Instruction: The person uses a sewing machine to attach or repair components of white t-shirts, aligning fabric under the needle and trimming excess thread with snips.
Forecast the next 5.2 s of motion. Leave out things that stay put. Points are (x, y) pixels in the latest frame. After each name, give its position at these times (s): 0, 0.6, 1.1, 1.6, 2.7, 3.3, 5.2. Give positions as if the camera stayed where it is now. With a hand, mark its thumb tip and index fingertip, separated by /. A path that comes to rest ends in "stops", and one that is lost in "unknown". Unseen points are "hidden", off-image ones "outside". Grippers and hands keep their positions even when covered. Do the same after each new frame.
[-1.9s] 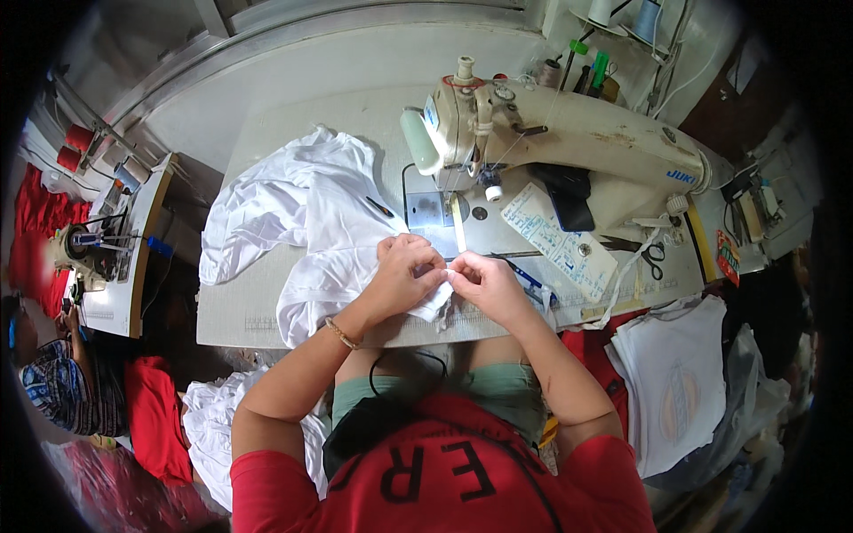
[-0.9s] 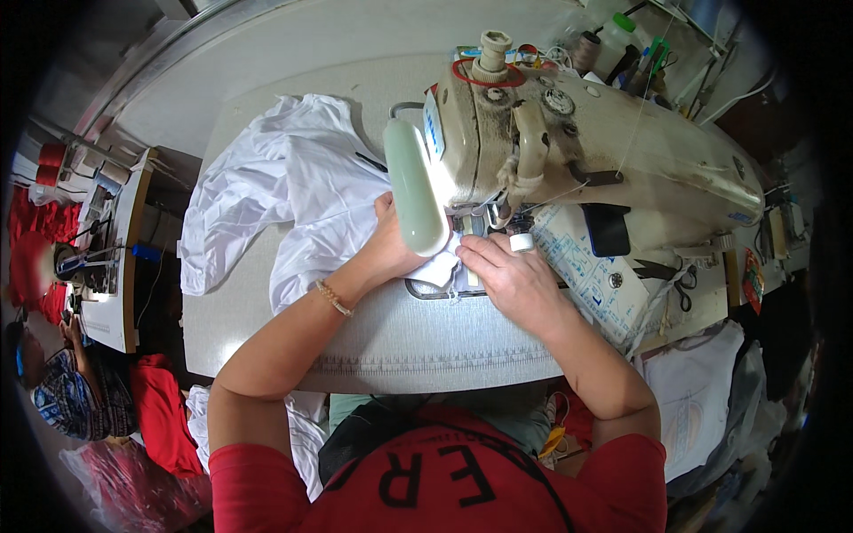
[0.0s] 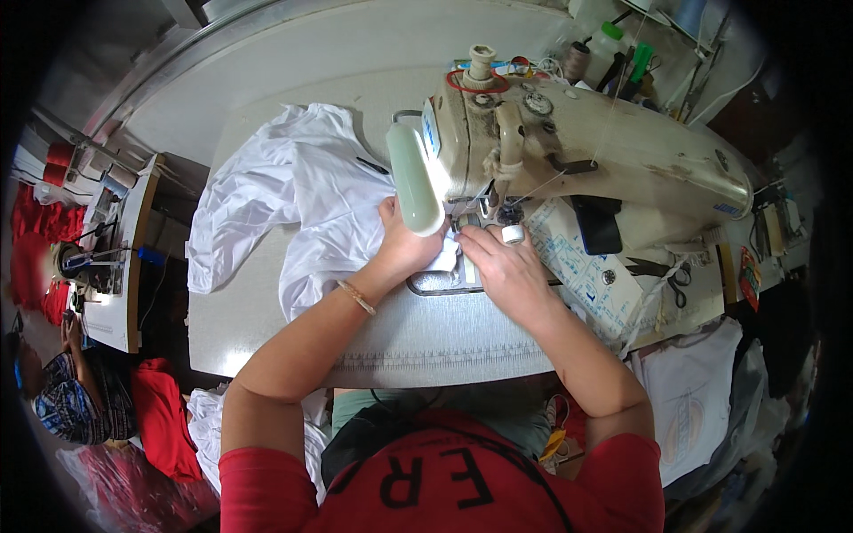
white t-shirt: (307, 200) (302, 206) (304, 207) (303, 207) (303, 206) (305, 203) (270, 243)
left hand: (444, 220)/(441, 211) (443, 266)/(450, 241) (446, 264)/(451, 239) (447, 266)/(453, 242) (441, 254)/(449, 232) (443, 251)/(452, 229) (390, 286)/(381, 259)
right hand: (482, 255)/(465, 240) (608, 263)/(604, 239) (654, 275)/(656, 248) (657, 271)/(675, 239) (669, 262)/(680, 236) (736, 220)/(731, 206) (559, 304)/(553, 277)

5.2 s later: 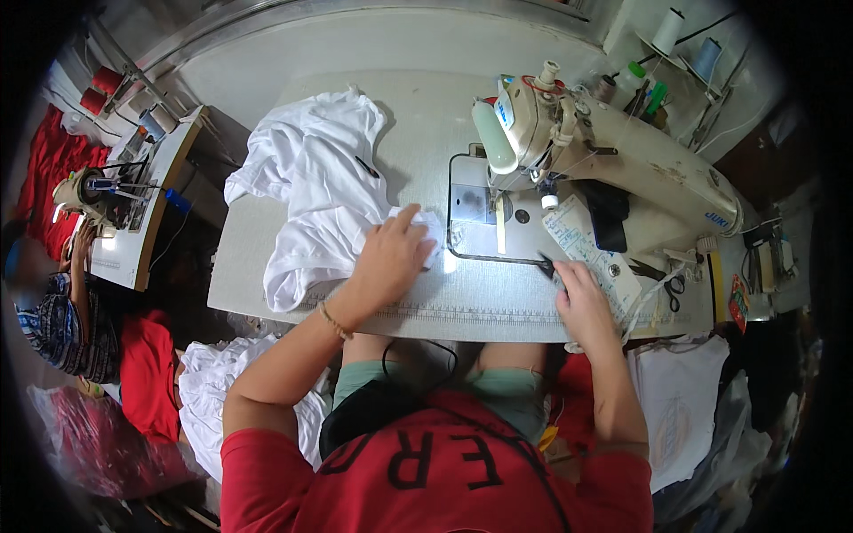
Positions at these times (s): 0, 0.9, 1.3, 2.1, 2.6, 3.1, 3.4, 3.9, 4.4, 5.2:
white t-shirt: (324, 193) (325, 195) (330, 197) (325, 198) (323, 198) (328, 211) (329, 220) (328, 218) (333, 218) (312, 211)
black thread snips: (550, 269) (451, 236) (514, 252) (449, 264) (507, 256) (476, 244) (472, 243) (440, 308) (512, 290) (569, 276)
left hand: (427, 250)/(423, 226) (431, 243)/(430, 223) (448, 261)/(449, 249) (434, 251)/(436, 244) (454, 337)/(452, 328) (430, 263)/(423, 249) (438, 283)/(433, 270) (440, 268)/(435, 264) (439, 276)/(439, 265) (396, 292)/(389, 275)
right hand: (569, 290)/(566, 265) (462, 246)/(468, 236) (505, 259)/(517, 249) (446, 271)/(457, 264) (498, 264)/(508, 251) (453, 259)/(461, 230) (452, 252)/(455, 225) (453, 301)/(440, 282) (497, 303)/(507, 271) (416, 294)/(389, 261)

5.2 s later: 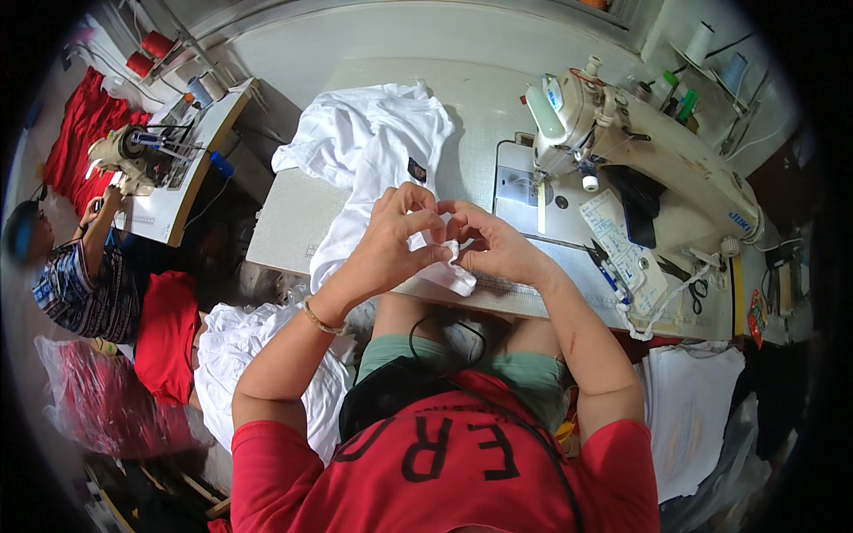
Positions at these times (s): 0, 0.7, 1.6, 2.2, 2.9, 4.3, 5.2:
white t-shirt: (371, 171) (384, 180) (394, 163) (409, 165) (411, 150) (421, 111) (425, 127)
left hand: (444, 256)/(439, 237) (464, 269)/(471, 252) (485, 252)/(482, 246) (502, 259)/(505, 253) (517, 226)/(518, 219) (526, 159)/(535, 151) (519, 211)/(521, 204)
right hand: (462, 260)/(438, 227) (484, 264)/(487, 257) (464, 242)/(464, 225) (540, 225)/(539, 210) (543, 220)/(545, 217) (551, 167)/(549, 159) (556, 198)/(562, 189)

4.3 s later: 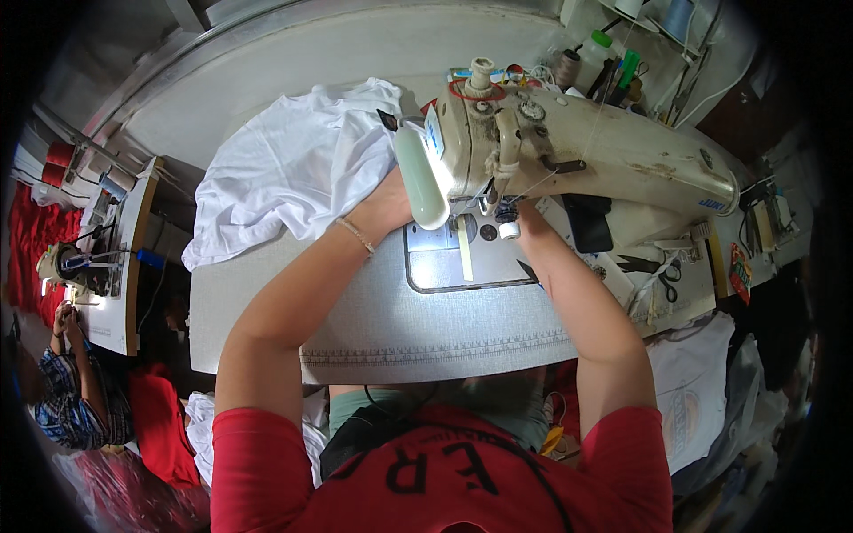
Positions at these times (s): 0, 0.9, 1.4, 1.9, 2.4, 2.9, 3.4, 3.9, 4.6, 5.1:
white t-shirt: (307, 167) (313, 187) (312, 188) (312, 183) (310, 179) (308, 181) (309, 180) (306, 182) (305, 185) (304, 190)
left hand: (440, 183)/(449, 170) (442, 252)/(443, 242) (440, 241)/(444, 232) (439, 236)/(441, 219) (439, 230)/(435, 222) (441, 233)/(441, 220) (441, 230)/(439, 221) (428, 248)/(443, 235) stops
right hand: (473, 184)/(470, 172) (485, 218)/(491, 204) (480, 256)/(463, 250) (478, 250)/(466, 244) (481, 247)/(468, 236) (481, 247)/(467, 236) (485, 243)/(465, 233) (488, 241)/(465, 231) (490, 235)/(465, 229) (592, 244)/(585, 222)

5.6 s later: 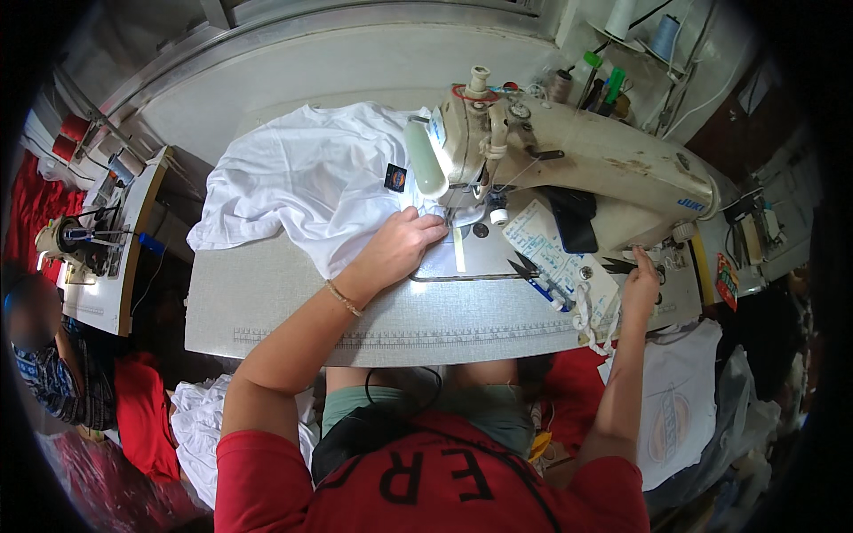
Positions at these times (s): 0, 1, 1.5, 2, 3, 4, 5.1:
white t-shirt: (316, 181) (314, 181) (315, 172) (315, 167) (300, 192) (288, 256) (275, 270)
black thread snips: (528, 269) (528, 269) (522, 252) (473, 219) (468, 218) (529, 270) (529, 270)
left hand: (431, 240)/(445, 229) (426, 234)/(442, 228) (425, 215)/(437, 211) (428, 178)/(426, 175) (384, 262)/(378, 266) (376, 357)/(376, 341) (335, 403)/(323, 391)
right hand: (638, 274)/(638, 249) (639, 270)/(642, 243) (509, 251)/(503, 230) (463, 191)/(461, 192) (462, 217)/(460, 216) (401, 328)/(393, 313) (378, 338)/(359, 294)

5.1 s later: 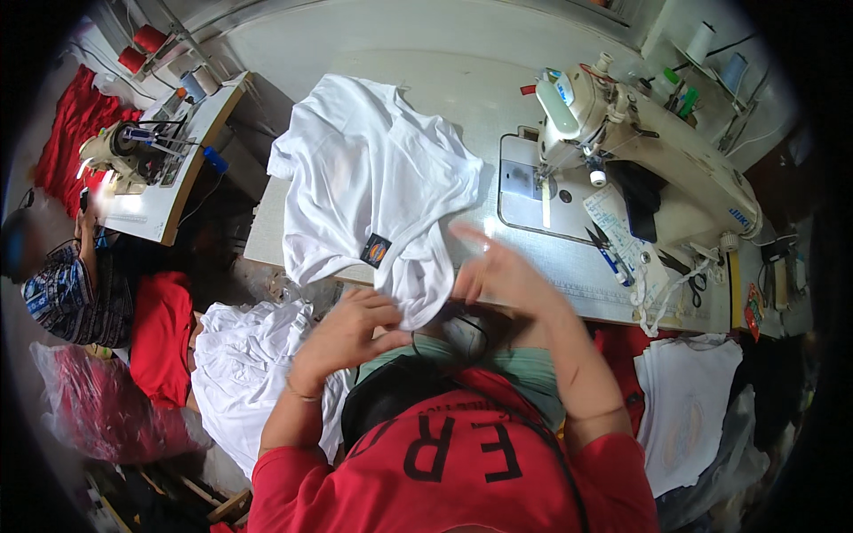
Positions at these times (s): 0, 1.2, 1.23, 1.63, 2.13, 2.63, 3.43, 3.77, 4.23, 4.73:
white t-shirt: (373, 187) (433, 193) (436, 195) (435, 183) (440, 173) (443, 170) (437, 171) (445, 175) (440, 178) (437, 178)
left hand: (404, 331)/(393, 317) (421, 206)/(394, 180) (419, 206)/(390, 188) (518, 203)/(528, 192) (516, 189)/(526, 168) (521, 190)/(532, 165) (520, 171)/(528, 158) (522, 225)/(530, 211) (520, 224)/(533, 215) (516, 231)/(531, 219)
right hand: (461, 272)/(448, 228) (508, 249)/(500, 236) (512, 252)/(505, 240) (532, 253)/(524, 238) (543, 235)/(538, 228) (544, 240)/(539, 232) (543, 226)/(536, 211) (542, 220)/(540, 211) (565, 225)/(558, 215) (532, 202)/(528, 197)

